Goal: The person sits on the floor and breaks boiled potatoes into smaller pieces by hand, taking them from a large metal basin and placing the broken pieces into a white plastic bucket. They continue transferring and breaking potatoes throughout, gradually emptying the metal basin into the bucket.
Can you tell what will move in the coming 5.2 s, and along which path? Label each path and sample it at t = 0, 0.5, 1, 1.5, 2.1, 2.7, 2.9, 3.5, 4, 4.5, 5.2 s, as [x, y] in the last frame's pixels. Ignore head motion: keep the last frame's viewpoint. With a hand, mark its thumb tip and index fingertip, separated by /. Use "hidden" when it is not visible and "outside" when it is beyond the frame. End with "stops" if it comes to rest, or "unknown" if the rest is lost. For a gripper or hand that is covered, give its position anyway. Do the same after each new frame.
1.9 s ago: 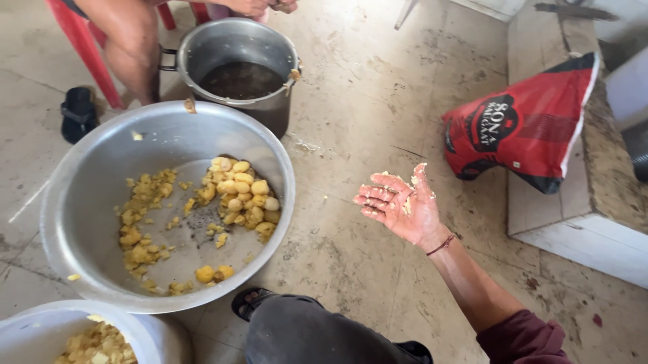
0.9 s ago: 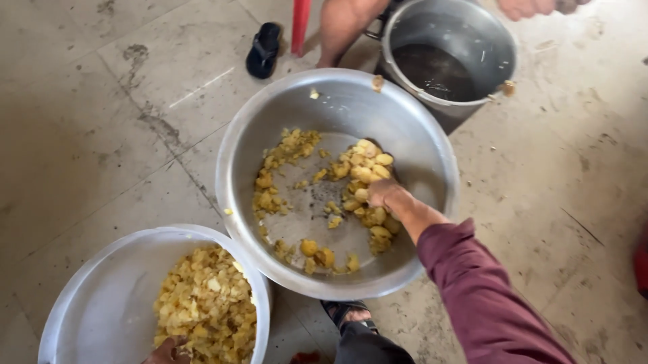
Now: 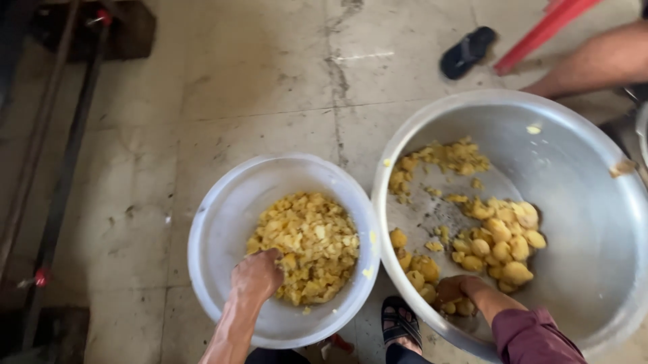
handful of boiled potatoes: [456, 304] [444, 258] [305, 219] [306, 222] [301, 212] [285, 217] [283, 219] [286, 218] [287, 219] hidden hidden
left hand: [273, 270]/[276, 257] [281, 257]/[284, 244] [284, 219]/[289, 197] [312, 241]/[300, 215] [288, 247]/[288, 216] [279, 237]/[278, 217] [280, 238]/[273, 216] [272, 238]/[271, 211] [270, 244]/[268, 207] [266, 244]/[267, 213] [272, 232]/[274, 211]
right hand: [437, 308]/[439, 301] [450, 261]/[430, 246] [296, 210]/[292, 198] [296, 207]/[299, 202] [298, 205]/[297, 205] [292, 218]/[282, 207] [298, 229]/[284, 212] [292, 221]/[281, 218] [308, 220]/[290, 204] [288, 197]/[273, 187] [305, 211]/[295, 209]

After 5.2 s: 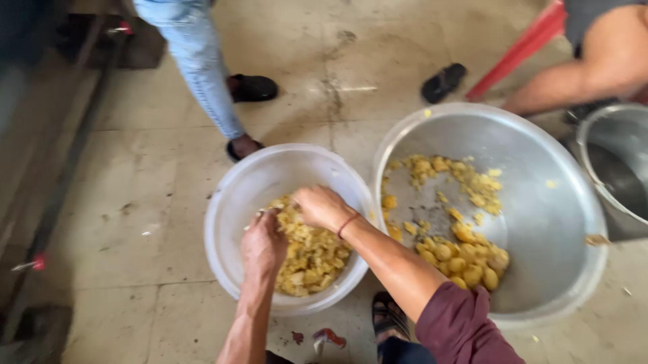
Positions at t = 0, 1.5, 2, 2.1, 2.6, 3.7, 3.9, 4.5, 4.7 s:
handful of boiled potatoes: hidden [421, 289] [416, 243] [417, 227] [288, 218] [281, 207] [281, 206] [288, 200] [293, 193]
left hand: [275, 229]/[278, 210] [285, 230]/[283, 219] [289, 228]/[286, 215] [294, 229]/[290, 216] [279, 211]/[290, 209] [258, 220]/[260, 197] [260, 217]/[256, 201] [258, 227]/[269, 207] [261, 224]/[275, 208]
right hand: [305, 212]/[295, 210] [408, 274]/[405, 267] [421, 243]/[407, 235] [423, 228]/[404, 221] [293, 235]/[274, 213] [290, 209]/[286, 206] [292, 206]/[296, 207] [298, 199]/[284, 198] [294, 197]/[287, 197]

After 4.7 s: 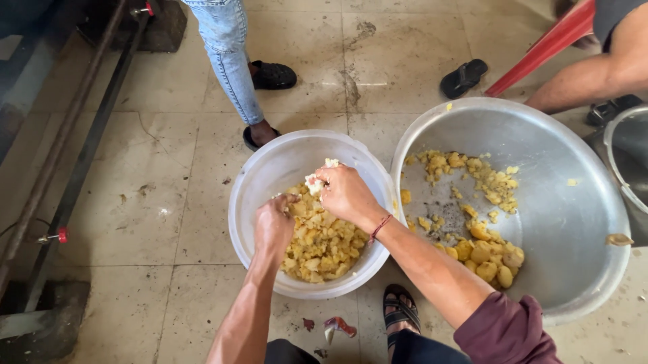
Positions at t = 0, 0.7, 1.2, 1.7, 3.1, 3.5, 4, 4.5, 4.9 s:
handful of boiled potatoes: hidden hidden hidden hidden [467, 280] [447, 257] [427, 161] [312, 164] [321, 167]
left hand: [281, 212]/[295, 198] [296, 223]/[309, 204] [292, 225]/[302, 212] [289, 226]/[296, 220] [282, 212]/[288, 203] [291, 204]/[297, 192] [357, 173]/[366, 171] [297, 161]/[289, 158] [303, 157]/[311, 146]
right hand: [319, 187]/[311, 186] [336, 222]/[330, 221] [307, 228]/[302, 221] [335, 219]/[322, 211] [444, 277]/[435, 266] [442, 247]/[433, 245] [446, 132]/[412, 141] [312, 161]/[306, 159] [316, 168]/[314, 149]

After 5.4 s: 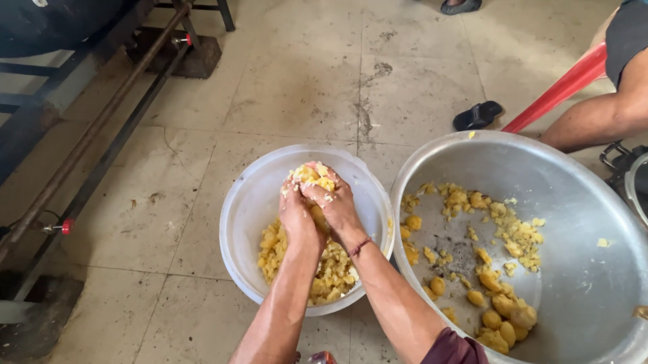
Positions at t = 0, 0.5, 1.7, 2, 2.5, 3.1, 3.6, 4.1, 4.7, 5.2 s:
handful of boiled potatoes: [315, 182] [317, 182] [326, 189] [323, 198] [318, 197] [315, 193] [325, 187] [322, 185] [313, 188] [325, 186]
left hand: [292, 184]/[301, 173] [299, 183]/[297, 176] [329, 200]/[313, 185] [325, 219]/[306, 193] [316, 219]/[314, 197] [300, 205]/[304, 188] [315, 206]/[307, 168] [306, 198]/[315, 179] [299, 202]/[304, 185] [287, 198]/[298, 182]
right hand: [307, 188]/[308, 168] [313, 191]/[311, 173] [334, 180]/[331, 174] [328, 188]/[318, 178] [330, 205]/[312, 186] [324, 205]/[308, 178] [329, 201]/[325, 185] [330, 198]/[323, 186] [311, 197]/[306, 182] [331, 193]/[323, 187]

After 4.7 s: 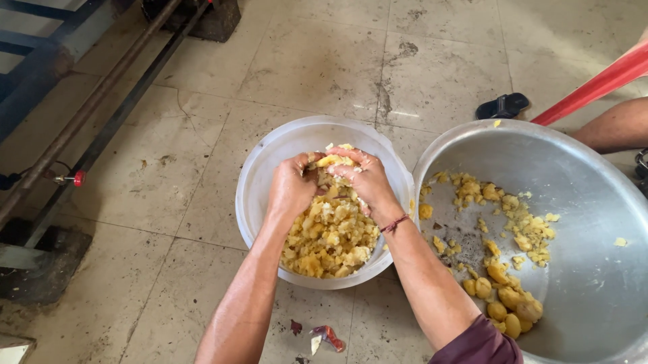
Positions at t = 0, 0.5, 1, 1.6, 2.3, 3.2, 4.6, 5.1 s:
handful of boiled potatoes: [333, 162] [345, 161] [330, 165] [353, 152] hidden hidden hidden hidden
handful of boiled potatoes: hidden hidden hidden hidden hidden [438, 293] [325, 213] [326, 204]
left hand: [317, 175]/[324, 157] [306, 168]/[318, 153] [306, 159]/[314, 156] [301, 191]/[307, 163] [295, 191]/[300, 171] [298, 201]/[301, 189] [316, 211]/[311, 198] [320, 205]/[319, 192]
right hand: [331, 171]/[327, 154] [349, 169]/[342, 162] [350, 180]/[337, 160] [347, 178]/[341, 172] [399, 173]/[391, 169] [418, 275]/[406, 269] [325, 199]/[308, 192] [325, 208]/[317, 196]

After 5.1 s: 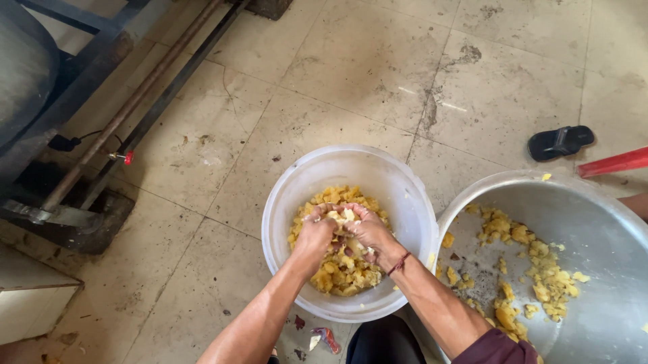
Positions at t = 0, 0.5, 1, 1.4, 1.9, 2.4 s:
handful of boiled potatoes: [342, 221] [358, 215] [352, 206] [350, 209] [347, 200] hidden
left hand: [335, 224]/[337, 208] [354, 237]/[357, 202] [342, 222]/[343, 200] [353, 225]/[354, 199] [341, 212]/[335, 192] [325, 223]/[336, 215]
right hand: [340, 224]/[336, 210] [355, 207]/[352, 205] [361, 221]/[350, 204] [367, 213]/[356, 200] [374, 214]/[361, 203] [409, 215]/[393, 203]

